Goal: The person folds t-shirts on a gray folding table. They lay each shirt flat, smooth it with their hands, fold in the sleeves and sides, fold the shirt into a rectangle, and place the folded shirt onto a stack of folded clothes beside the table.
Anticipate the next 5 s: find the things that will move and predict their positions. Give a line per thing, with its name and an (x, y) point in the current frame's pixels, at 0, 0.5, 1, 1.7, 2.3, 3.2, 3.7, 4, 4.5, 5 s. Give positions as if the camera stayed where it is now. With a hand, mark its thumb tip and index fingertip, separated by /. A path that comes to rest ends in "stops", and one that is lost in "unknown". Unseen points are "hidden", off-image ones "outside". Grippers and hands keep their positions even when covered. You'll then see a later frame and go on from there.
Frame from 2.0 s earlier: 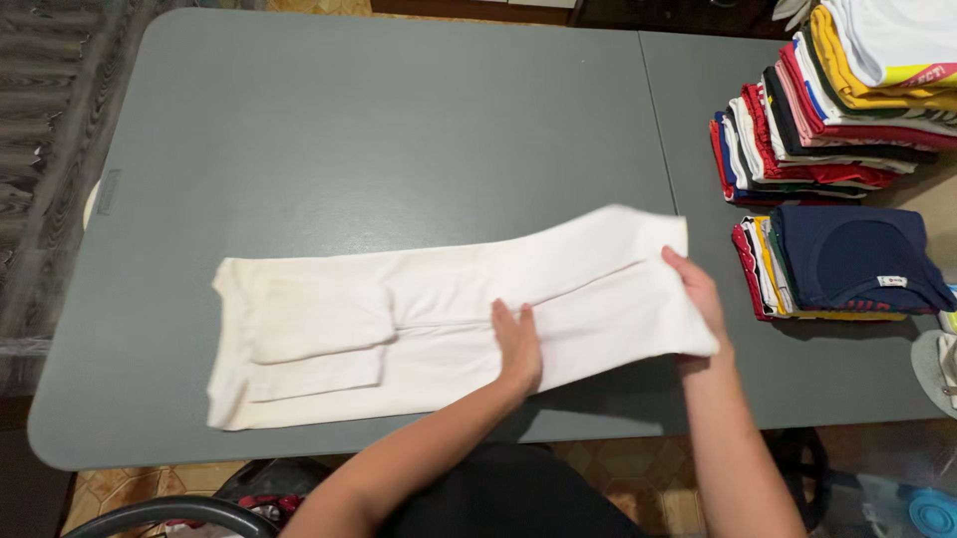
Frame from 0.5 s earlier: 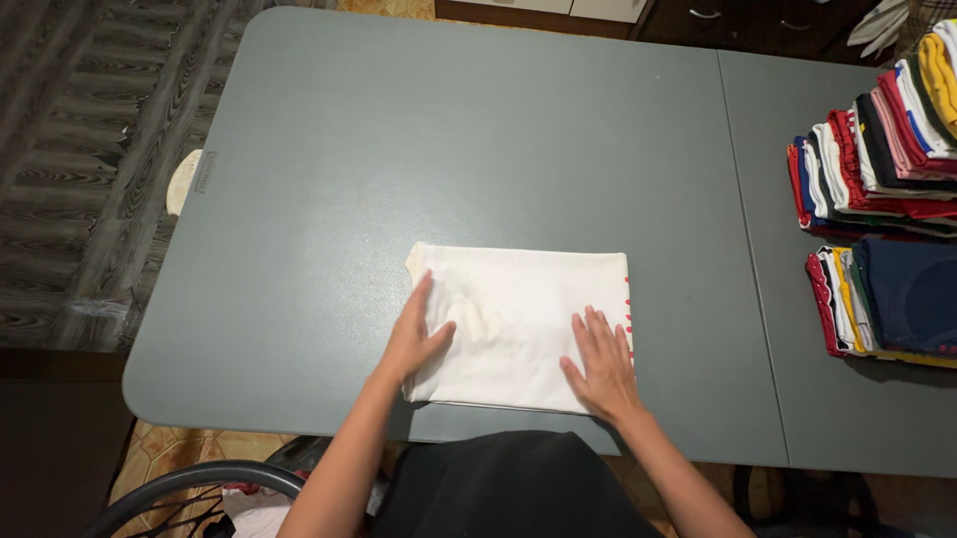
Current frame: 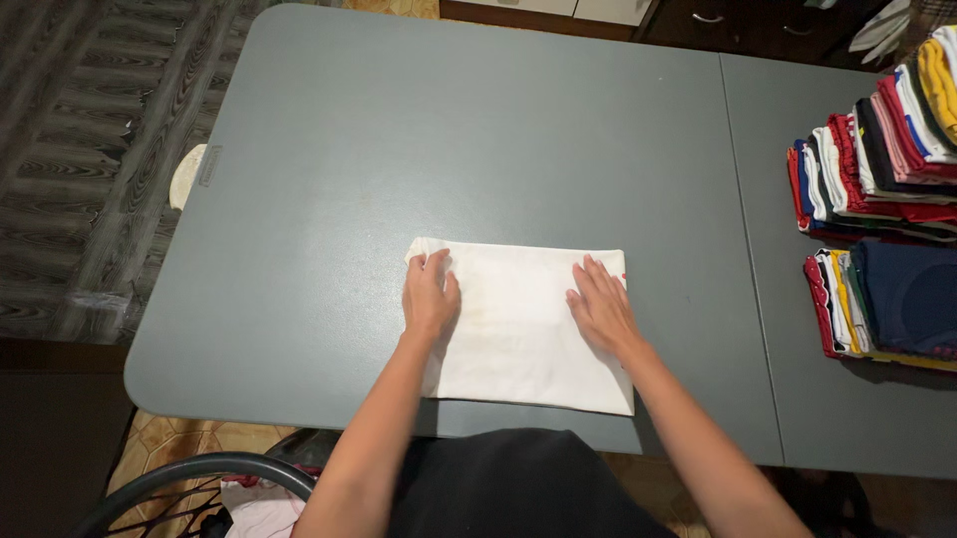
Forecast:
cream t-shirt with panda print: (519, 324) (516, 324) (517, 321) (520, 320) (530, 310) (520, 321) (504, 326) (508, 324) (508, 324) (573, 314)
left hand: (445, 280)/(443, 254) (503, 283)/(481, 251) (476, 261)/(451, 233) (469, 335)/(445, 296) (542, 237)/(534, 224) (440, 285)/(490, 291) (469, 305)/(481, 298) (464, 312)/(453, 288) (465, 319)/(459, 270) (491, 325)/(485, 287)
right hand: (572, 296)/(578, 267) (539, 295)/(559, 260) (579, 286)/(609, 261) (605, 343)/(639, 313) (610, 306)/(609, 289) (467, 326)/(487, 274) (519, 319)/(535, 281) (526, 289)/(545, 259) (526, 357)/(544, 321) (583, 293)/(596, 280)

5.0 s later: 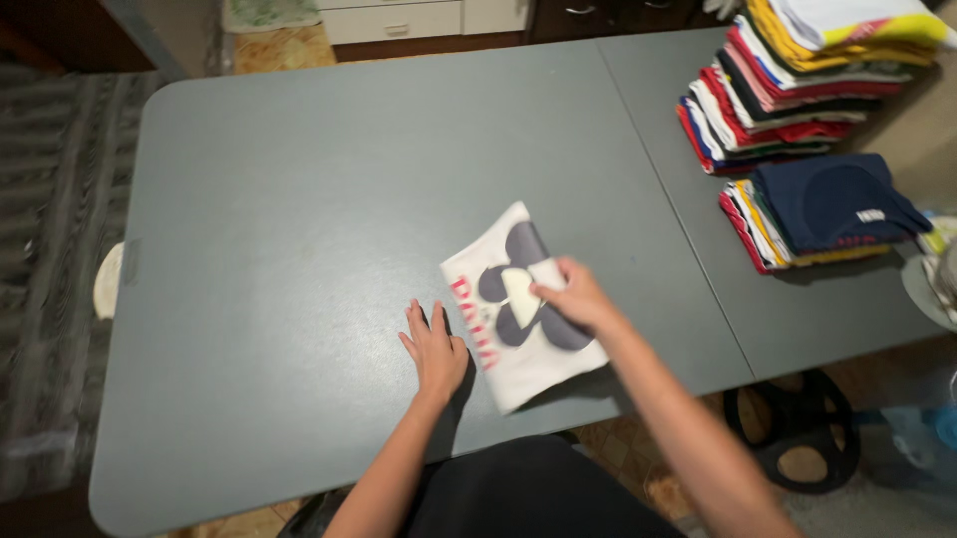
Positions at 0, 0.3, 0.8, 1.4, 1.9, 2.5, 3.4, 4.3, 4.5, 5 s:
cream t-shirt with panda print: (523, 308) (614, 266) (610, 322) (625, 339) (866, 257) (901, 170) (939, 162) hidden hidden hidden
left hand: (451, 340)/(436, 304) (478, 335)/(472, 300) (548, 313)/(531, 287) (555, 320)/(546, 320) (740, 269)/(722, 251) (848, 189)/(820, 177) (852, 223)/(811, 196) (433, 443)/(424, 426) (364, 522)/(353, 507) (361, 530)/(356, 519)
right hand: (527, 285)/(537, 270) (587, 314)/(577, 291) (644, 370)/(670, 362) (675, 356)/(656, 360) (909, 271)/(880, 246) (901, 189)/(893, 197) (867, 166)/(879, 132) (482, 471)/(438, 453) outside outside

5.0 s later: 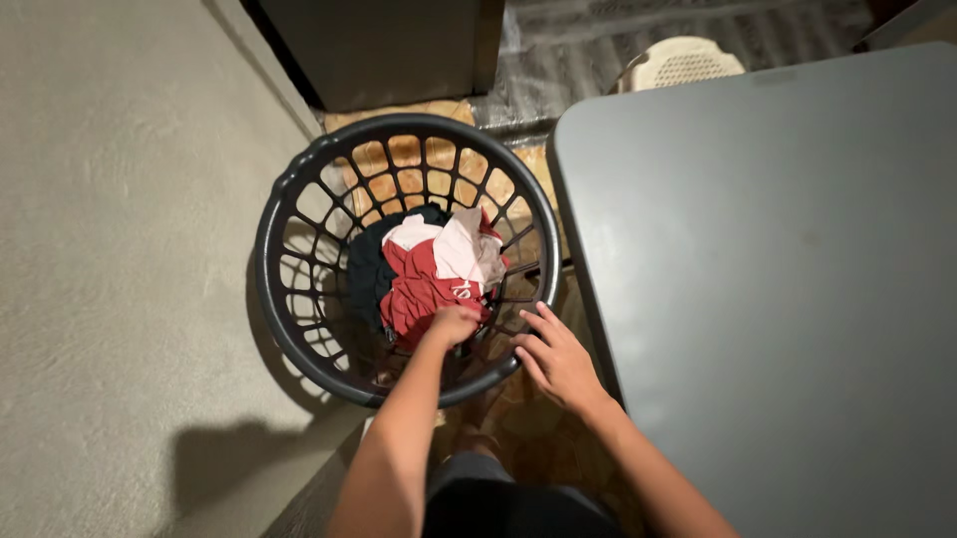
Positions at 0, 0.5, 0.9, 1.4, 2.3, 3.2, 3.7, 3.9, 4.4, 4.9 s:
red t-shirt with pale pink sleeves: (438, 276) (439, 283) (513, 288) (645, 377) (869, 531) outside outside outside outside outside
left hand: (475, 321)/(481, 313) (455, 301)/(454, 303) (533, 344)/(543, 349) (597, 345)/(597, 330) (765, 487)/(820, 453) outside outside outside outside (829, 471)/(854, 469)
right hand: (519, 351)/(516, 341) (515, 348)/(510, 338) (534, 343)/(531, 317) (811, 450)/(760, 392) outside outside outside outside outside outside

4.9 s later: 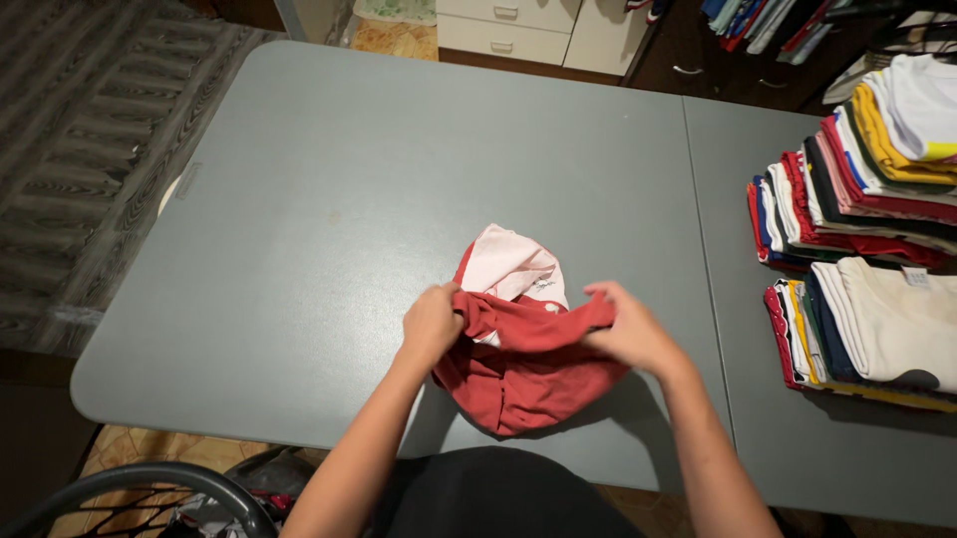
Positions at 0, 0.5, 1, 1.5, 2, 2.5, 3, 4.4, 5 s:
red t-shirt with pale pink sleeves: (523, 341) (523, 340) (531, 355) (505, 346) (483, 331) (465, 337) (475, 326) (498, 306) (488, 294)
left hand: (453, 311)/(458, 291) (506, 343)/(497, 298) (511, 356)/(519, 334) (433, 263)/(430, 239) (459, 281)/(509, 271) (443, 250)/(469, 254) (403, 267)/(433, 264) (495, 349)/(491, 340) (411, 331)/(406, 320)
right hand: (580, 332)/(589, 289) (540, 304)/(537, 284) (570, 306)/(568, 283) (578, 343)/(546, 316) (552, 306)/(554, 290) (542, 345)/(549, 354) (624, 288)/(615, 297) (565, 290)/(563, 300) (652, 201)/(620, 198)

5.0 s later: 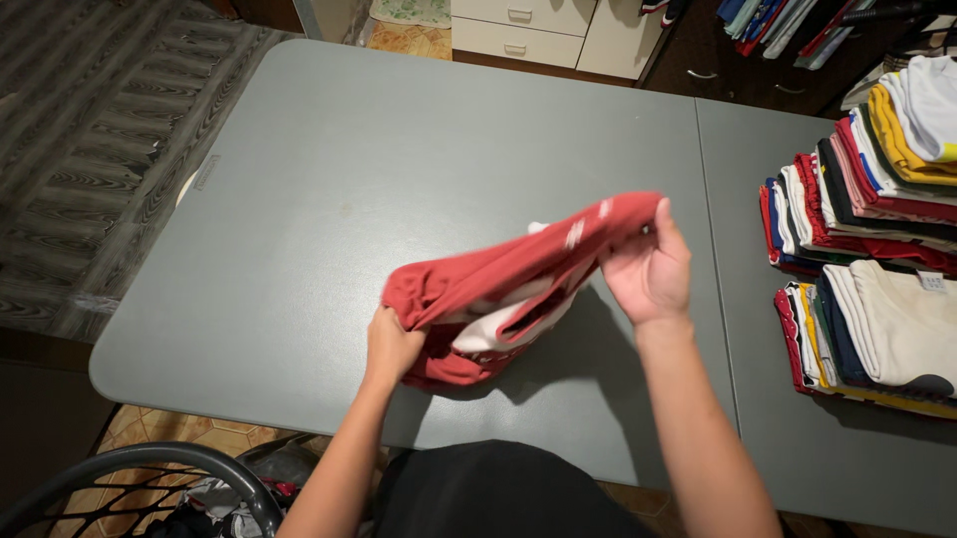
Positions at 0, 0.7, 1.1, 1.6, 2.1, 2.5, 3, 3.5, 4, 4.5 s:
red t-shirt with pale pink sleeves: (501, 291) (490, 285) (477, 312) (501, 325) (479, 314) (495, 325) (525, 293) (497, 304) (497, 294) (496, 277)
left hand: (423, 325)/(418, 315) (379, 266)/(416, 242) (490, 299)/(512, 286) (557, 351)/(560, 335) (477, 270)/(505, 274) (504, 321)/(515, 312) (359, 320)/(393, 282) (379, 321)/(400, 306) (482, 307)/(482, 293) (352, 265)/(366, 254)
right hand: (670, 202)/(637, 198) (639, 263)/(600, 253) (536, 301)/(526, 287) (543, 308)/(551, 297) (561, 312)/(576, 276) (590, 284)/(575, 262) (736, 189)/(731, 161) (471, 359)/(457, 339) (524, 297)/(513, 262) (687, 295)/(674, 272)

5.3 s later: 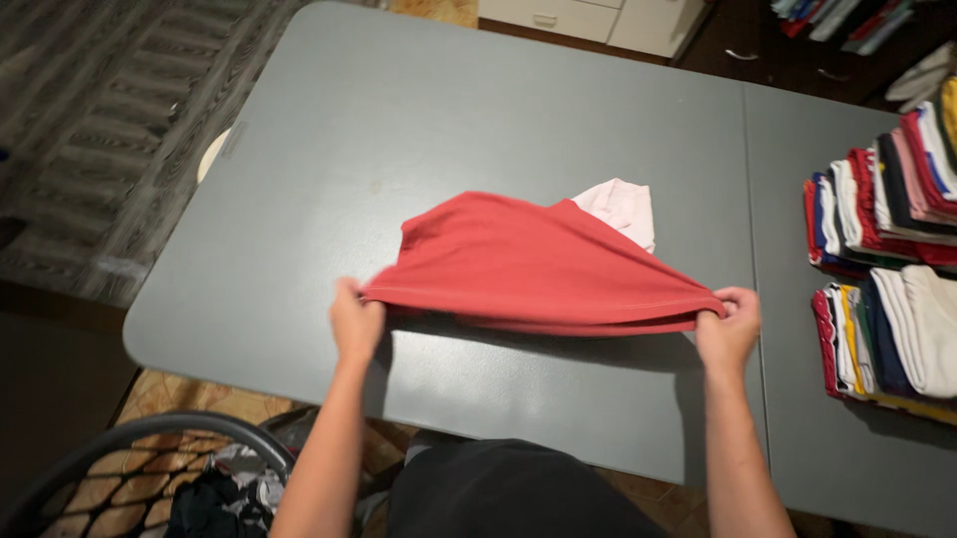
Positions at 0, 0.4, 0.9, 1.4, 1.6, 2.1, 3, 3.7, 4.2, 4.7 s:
red t-shirt with pale pink sleeves: (526, 269) (531, 294) (538, 265) (537, 289) (533, 4) (500, 118) (586, 231) (561, 262) (544, 296) (513, 278)
left hand: (369, 297)/(359, 289) (367, 324)/(356, 326) (438, 251)/(441, 232) (493, 239)/(502, 221) (360, 11)/outside (369, 186)/(385, 182) (529, 262)/(529, 251) (395, 317)/(400, 303) (413, 255)/(390, 250) (443, 193)/(424, 205)
right hand: (704, 306)/(715, 295) (703, 370)/(700, 350) (619, 243)/(600, 242) (586, 256)/(580, 256) (727, 30)/outside (653, 214)/(638, 197) (694, 263)/(746, 236) (655, 341)/(687, 321) (634, 302)/(644, 291) (518, 131)/(528, 124)

